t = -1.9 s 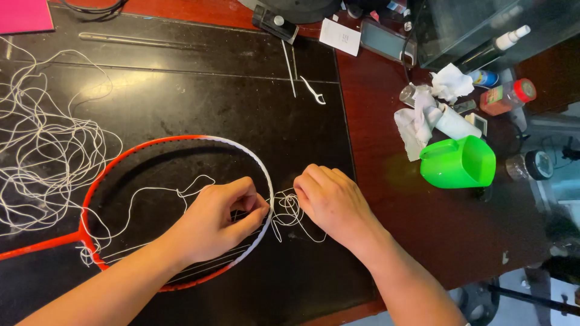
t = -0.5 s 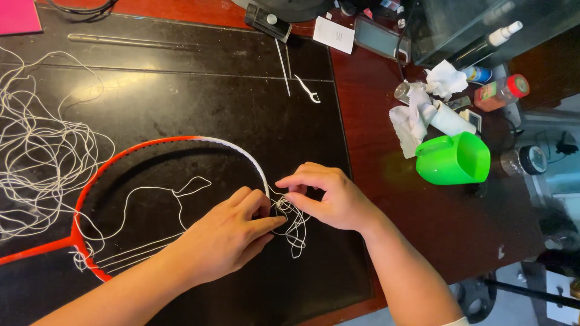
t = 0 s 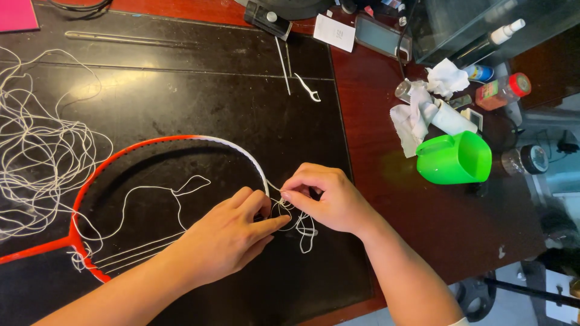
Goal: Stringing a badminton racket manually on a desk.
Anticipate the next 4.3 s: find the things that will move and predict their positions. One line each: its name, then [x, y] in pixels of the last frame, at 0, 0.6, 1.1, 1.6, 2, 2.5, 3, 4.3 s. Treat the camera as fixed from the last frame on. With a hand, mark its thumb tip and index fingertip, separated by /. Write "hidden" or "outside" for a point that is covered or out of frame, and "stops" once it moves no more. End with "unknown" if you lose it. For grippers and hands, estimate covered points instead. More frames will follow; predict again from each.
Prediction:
white racket string: [295, 217] [292, 218] [303, 211] [297, 200] stops
left hand: [268, 244]/[287, 220] [271, 218]/[280, 185] [281, 214]/[287, 194] stops
right hand: [286, 195]/[286, 192] [298, 210]/[302, 206] [304, 191]/[306, 190] [304, 212]/[301, 207] [299, 205]/[303, 201] [299, 213]/[313, 209] [301, 219]/[308, 211] [298, 213]/[305, 211]

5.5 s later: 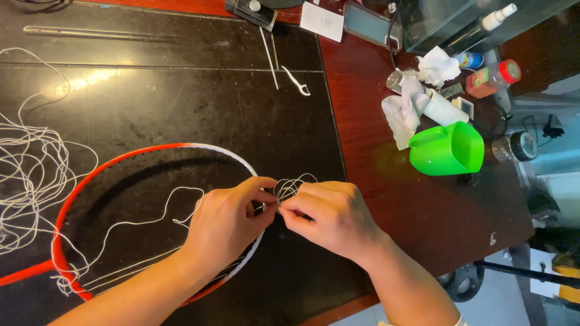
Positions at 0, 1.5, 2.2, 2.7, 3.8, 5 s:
right hand: [286, 211]/[291, 208] [289, 191]/[297, 190] [403, 112]/[392, 113] [497, 118]/[488, 118] [348, 144]/[343, 151] [349, 137]/[359, 116]

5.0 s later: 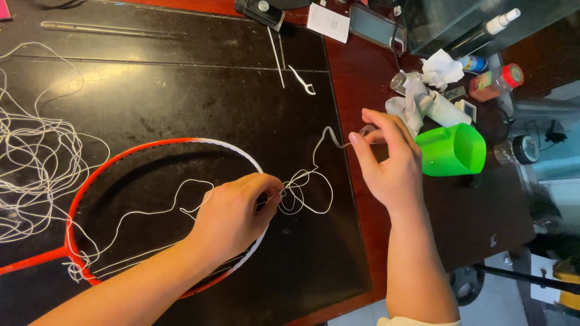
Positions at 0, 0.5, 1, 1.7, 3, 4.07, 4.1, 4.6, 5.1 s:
white racket string: [304, 188] [291, 181] [290, 192] [286, 195] [288, 197] [292, 201] [293, 201] [290, 197] [300, 202]
left hand: [276, 200]/[277, 188] [276, 202]/[277, 193] [275, 204]/[279, 192] [275, 203]/[276, 194] [273, 203]/[271, 196] [283, 209]/[282, 202] [282, 209]/[281, 202] stops
right hand: [355, 134]/[365, 113] [296, 192]/[293, 182] [291, 196]/[293, 191] [288, 198]/[289, 193] [289, 202]/[288, 194] [312, 195]/[310, 192] [314, 196]/[312, 192] [301, 204]/[301, 199] [331, 187]/[337, 191]

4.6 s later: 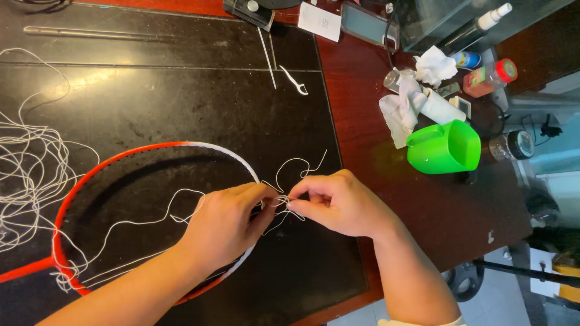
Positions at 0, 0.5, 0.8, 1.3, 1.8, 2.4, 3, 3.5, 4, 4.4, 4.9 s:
white racket string: [284, 199] [293, 204] [289, 200] [287, 203] [289, 189] [292, 203] [265, 175] [272, 197] [278, 192] [296, 182] [308, 176]
left hand: [273, 210]/[271, 201] [271, 209]/[270, 203] [273, 208]/[269, 201] [273, 214]/[266, 206] [268, 217]/[274, 188] [268, 220]/[270, 204] [260, 186]/[259, 180] [264, 193]/[262, 173] [271, 201]/[273, 182] [274, 203]/[274, 187] [270, 200]/[274, 189]
right hand: [295, 206]/[295, 201] [323, 188]/[330, 192] [319, 190]/[312, 203] [292, 184]/[290, 182] [343, 136]/[334, 140] [285, 207]/[278, 198] [386, 119]/[387, 136] [301, 207]/[295, 183] [312, 183]/[308, 178] [344, 153]/[344, 153] [416, 116]/[409, 118]

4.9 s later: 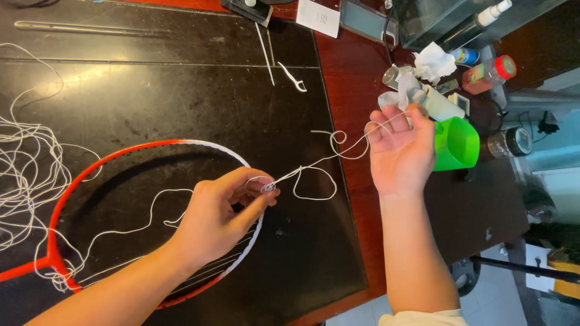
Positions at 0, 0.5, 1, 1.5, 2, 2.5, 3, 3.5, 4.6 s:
white racket string: [306, 172] [302, 194] [293, 210] [291, 200] [288, 209] [289, 215] [286, 217] [289, 214] [279, 215]
left hand: [268, 196]/[273, 185] [267, 197]/[270, 184] [272, 207]/[276, 194] [274, 200]/[272, 192] [276, 208]/[273, 198] [272, 209]/[270, 201] [273, 210]/[271, 200] [274, 214]/[269, 204] [272, 209]/[270, 201]
right hand: [417, 111]/[409, 113] [369, 137]/[371, 139] [281, 198]/[277, 186] [307, 171]/[304, 171] [284, 196]/[284, 188] [303, 186]/[298, 162] [291, 204]/[291, 201] [308, 188]/[302, 171] [283, 204]/[283, 198]

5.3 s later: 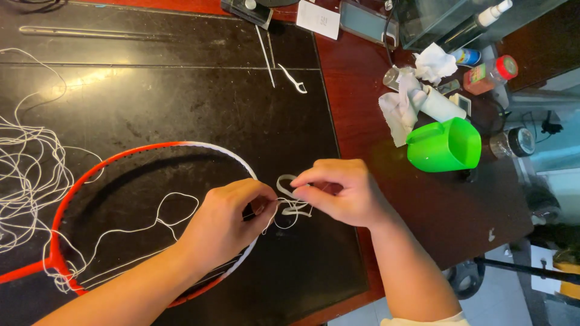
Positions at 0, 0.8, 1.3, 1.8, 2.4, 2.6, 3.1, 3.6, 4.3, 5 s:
white racket string: [288, 201] [297, 181] [290, 197] [286, 202] [282, 202] [280, 201] [292, 210] [291, 216] [290, 204] [312, 181]
left hand: [275, 209]/[270, 202] [276, 205]/[274, 191] [277, 206]/[278, 186] [276, 204]/[277, 187] [271, 201]/[279, 181] [268, 201]/[280, 180] [272, 201]/[276, 183] [271, 201]/[272, 183] [267, 203]/[273, 190] [248, 190]/[256, 196]
right hand: [299, 193]/[300, 186] [387, 125]/[380, 129] [299, 192]/[301, 182] [292, 196]/[287, 193] [292, 192]/[287, 189] [291, 195]/[287, 190] [293, 193]/[283, 191] [289, 203]/[283, 193] [296, 184]/[295, 180] [463, 153]/[466, 135]

